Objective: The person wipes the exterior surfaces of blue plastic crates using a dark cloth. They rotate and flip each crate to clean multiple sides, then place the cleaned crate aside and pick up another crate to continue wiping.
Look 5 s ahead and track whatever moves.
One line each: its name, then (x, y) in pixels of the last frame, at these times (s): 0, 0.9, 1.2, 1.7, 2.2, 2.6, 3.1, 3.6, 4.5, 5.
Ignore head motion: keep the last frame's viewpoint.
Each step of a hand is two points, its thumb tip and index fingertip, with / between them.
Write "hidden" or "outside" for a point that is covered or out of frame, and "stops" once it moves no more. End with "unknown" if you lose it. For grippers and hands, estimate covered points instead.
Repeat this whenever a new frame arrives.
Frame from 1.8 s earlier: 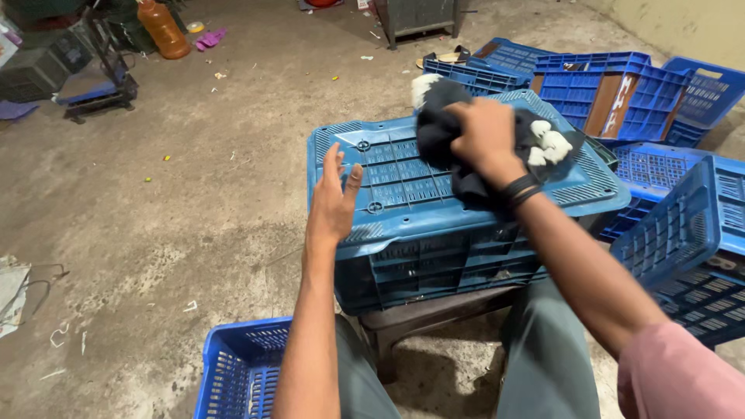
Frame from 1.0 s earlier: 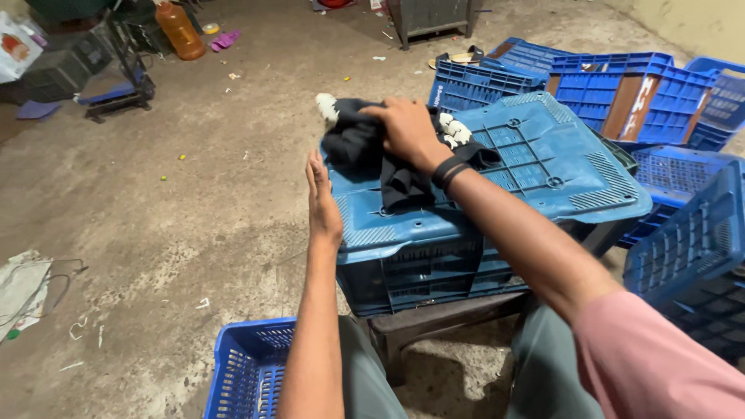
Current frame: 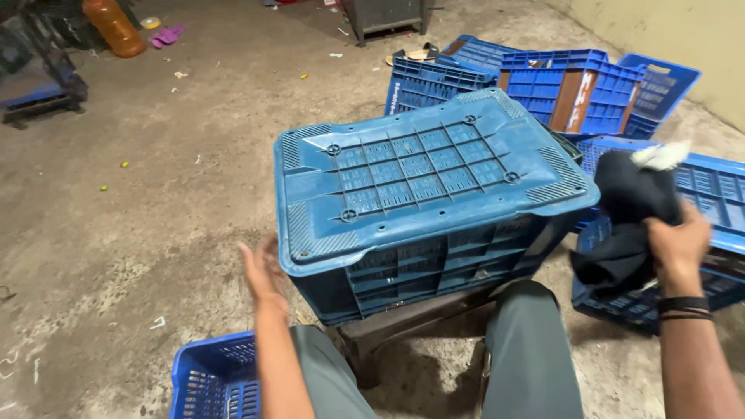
teal blue plastic crate: (428, 207) (405, 181) (401, 197) (393, 201) (407, 206) (403, 211) (405, 211) (397, 210) (413, 216) (410, 216)
dark cloth with white patches: (629, 219) (614, 173) (602, 140) (558, 156) (546, 129) (560, 137) (531, 108) (625, 139) (371, 161) (394, 162)
left hand: (242, 245)/(273, 237) (248, 199)/(264, 211) (239, 171)/(271, 196) (485, 176)/(429, 146) (494, 192)/(437, 154) (490, 192)/(436, 153) (489, 190)/(437, 154) (483, 178)/(436, 142) (261, 169)/(246, 177) (226, 171)/(234, 158)
right hand: (647, 220)/(661, 200) (613, 129)/(614, 124) (621, 108)/(629, 99) (547, 138)/(532, 107) (552, 112)/(509, 90) (555, 124)/(520, 93) (534, 86)/(507, 58) (666, 124)/(660, 78) (385, 182)/(337, 157) (399, 191)/(354, 160)

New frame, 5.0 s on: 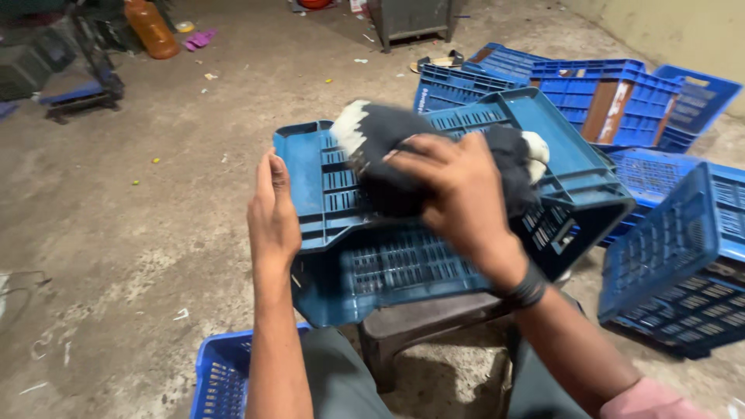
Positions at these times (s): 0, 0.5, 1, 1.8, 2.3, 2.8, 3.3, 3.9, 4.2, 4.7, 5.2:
teal blue plastic crate: (442, 215) (445, 203) (448, 199) (455, 200) (446, 201) (439, 204) (444, 198) (432, 203) (449, 204) (434, 204) (439, 209)
dark cloth with white patches: (431, 161) (336, 123) (372, 161) (354, 175) (399, 127) (455, 127) (399, 160) (432, 131) (392, 151) (504, 109) (372, 144)
left hand: (267, 165)/(271, 153) (290, 166)/(265, 153) (298, 161)/(248, 157) (256, 164)/(263, 155) (279, 157)/(284, 160) (361, 160)/(332, 137) (340, 153)/(330, 134) (339, 156)/(325, 130) (330, 147)/(318, 124) (379, 156)/(339, 128) (339, 138)/(276, 115)
right hand: (434, 190)/(392, 157) (292, 116)/(270, 100) (402, 180)/(351, 165) (350, 204)/(309, 182) (399, 111)/(374, 98) (461, 115)/(444, 71) (411, 166)/(371, 139) (418, 123)/(398, 93) (375, 158)/(342, 120) (509, 85)/(501, 49) (338, 145)/(318, 115)

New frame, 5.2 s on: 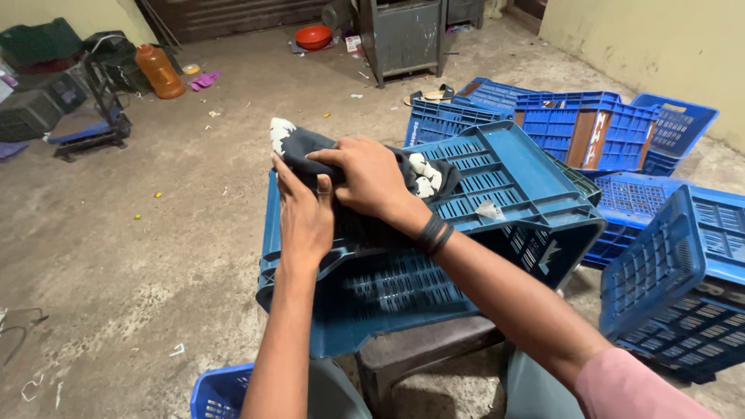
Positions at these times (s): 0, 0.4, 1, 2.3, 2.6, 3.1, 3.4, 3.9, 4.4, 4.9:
teal blue plastic crate: (425, 239) (425, 233) (421, 239) (429, 232) (434, 233) (435, 236) (437, 233) (430, 233) (436, 228) (426, 230)
dark cloth with white patches: (361, 180) (425, 150) (486, 139) (470, 183) (343, 211) (337, 177) (341, 206) (428, 207) (346, 226) (530, 160)
left hand: (330, 176)/(273, 155) (333, 175)/(289, 157) (322, 175)/(277, 162) (272, 194)/(287, 182) (239, 200)/(277, 182) (224, 207)/(244, 181) (243, 202)/(244, 191) (219, 209)/(262, 186) (264, 202)/(260, 188) (344, 175)/(321, 162)
right hand: (330, 181)/(311, 155) (424, 134)/(407, 108) (466, 121)/(463, 103) (477, 213)/(443, 176) (351, 238)/(308, 215) (306, 164)/(280, 154) (363, 232)/(313, 221) (448, 216)/(407, 205) (386, 247)/(327, 236) (555, 170)/(531, 134)

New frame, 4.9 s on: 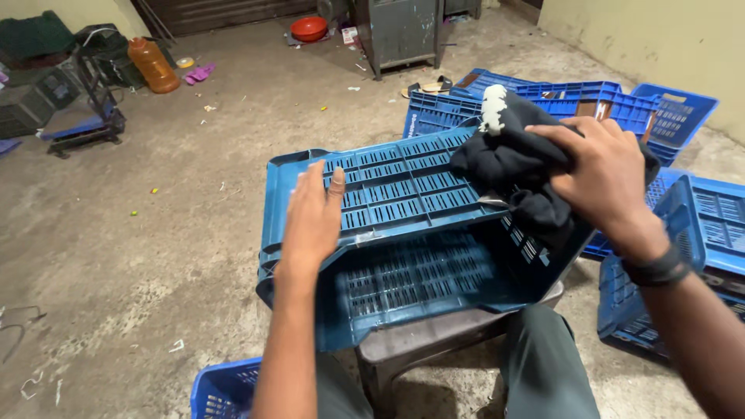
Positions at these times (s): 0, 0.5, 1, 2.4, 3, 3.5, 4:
teal blue plastic crate: (425, 230) (428, 222) (419, 234) (419, 234) (424, 240) (420, 244) (426, 247)
dark cloth with white patches: (530, 157) (381, 185) (476, 140) (498, 149) (364, 196) (490, 177) (533, 157)
left hand: (340, 178)/(316, 164) (336, 176)/(288, 161) (344, 187)/(302, 174) (335, 194)/(300, 176) (311, 186)/(268, 163) (319, 186)/(287, 164) (270, 206)/(274, 184)
right hand: (555, 167)/(530, 131) (383, 195)/(349, 168) (478, 125)/(457, 95) (531, 168)/(496, 123) (357, 217)/(318, 183) (523, 195)/(485, 150) (561, 153)/(542, 120)

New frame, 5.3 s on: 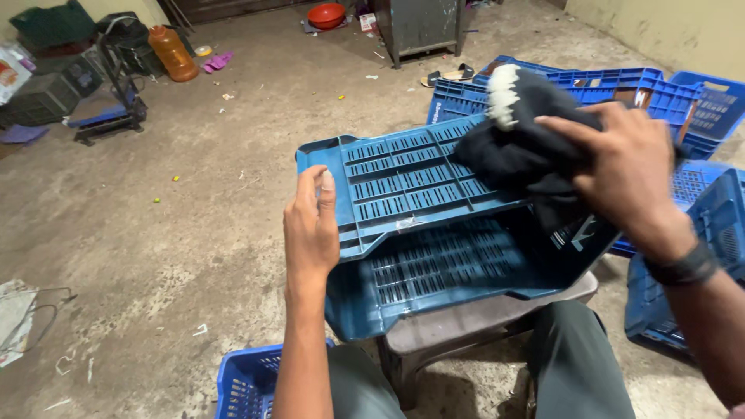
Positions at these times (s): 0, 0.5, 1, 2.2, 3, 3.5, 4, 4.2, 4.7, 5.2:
teal blue plastic crate: (454, 221) (461, 219) (461, 221) (468, 222) (462, 226) (469, 225) (457, 225) (456, 223) (477, 224) (458, 228)
dark cloth with white patches: (541, 142) (388, 189) (484, 158) (355, 166) (519, 145) (417, 186) (526, 164) (536, 136) (371, 205) (512, 109)
left hand: (327, 177)/(323, 167) (315, 181)/(306, 164) (282, 181)/(281, 163) (281, 191)/(268, 166) (279, 183)/(291, 187) (306, 183)/(309, 184) (295, 181)/(304, 185) (298, 183)/(306, 191) (268, 192)/(299, 173) (293, 187)/(303, 171)
right hand: (568, 162)/(542, 122) (398, 224)/(360, 194) (504, 157)/(473, 124) (332, 170)/(308, 157) (564, 159)/(529, 124) (430, 222)/(394, 201) (557, 193)/(521, 157) (569, 166)/(560, 124) (380, 235)/(346, 222) (530, 103)/(515, 74)

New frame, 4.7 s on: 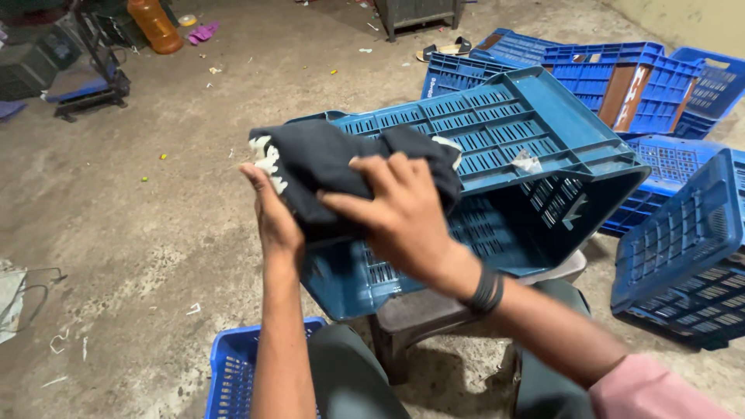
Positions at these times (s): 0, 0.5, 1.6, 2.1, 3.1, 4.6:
teal blue plastic crate: (460, 196) (441, 200) (446, 194) (452, 196) (441, 202) (442, 196)
dark cloth with white patches: (349, 177) (497, 78) (577, 108) (422, 161) (508, 90) (720, 191)
left hand: (243, 167)/(277, 148) (268, 160)/(281, 145) (268, 156)/(287, 172) (266, 163)/(287, 158) (254, 163)/(268, 154) (239, 178)/(247, 171)
right hand: (361, 208)/(324, 195) (515, 71)/(500, 41) (600, 148)/(568, 129) (434, 198)/(407, 191) (507, 70)/(496, 43) outside

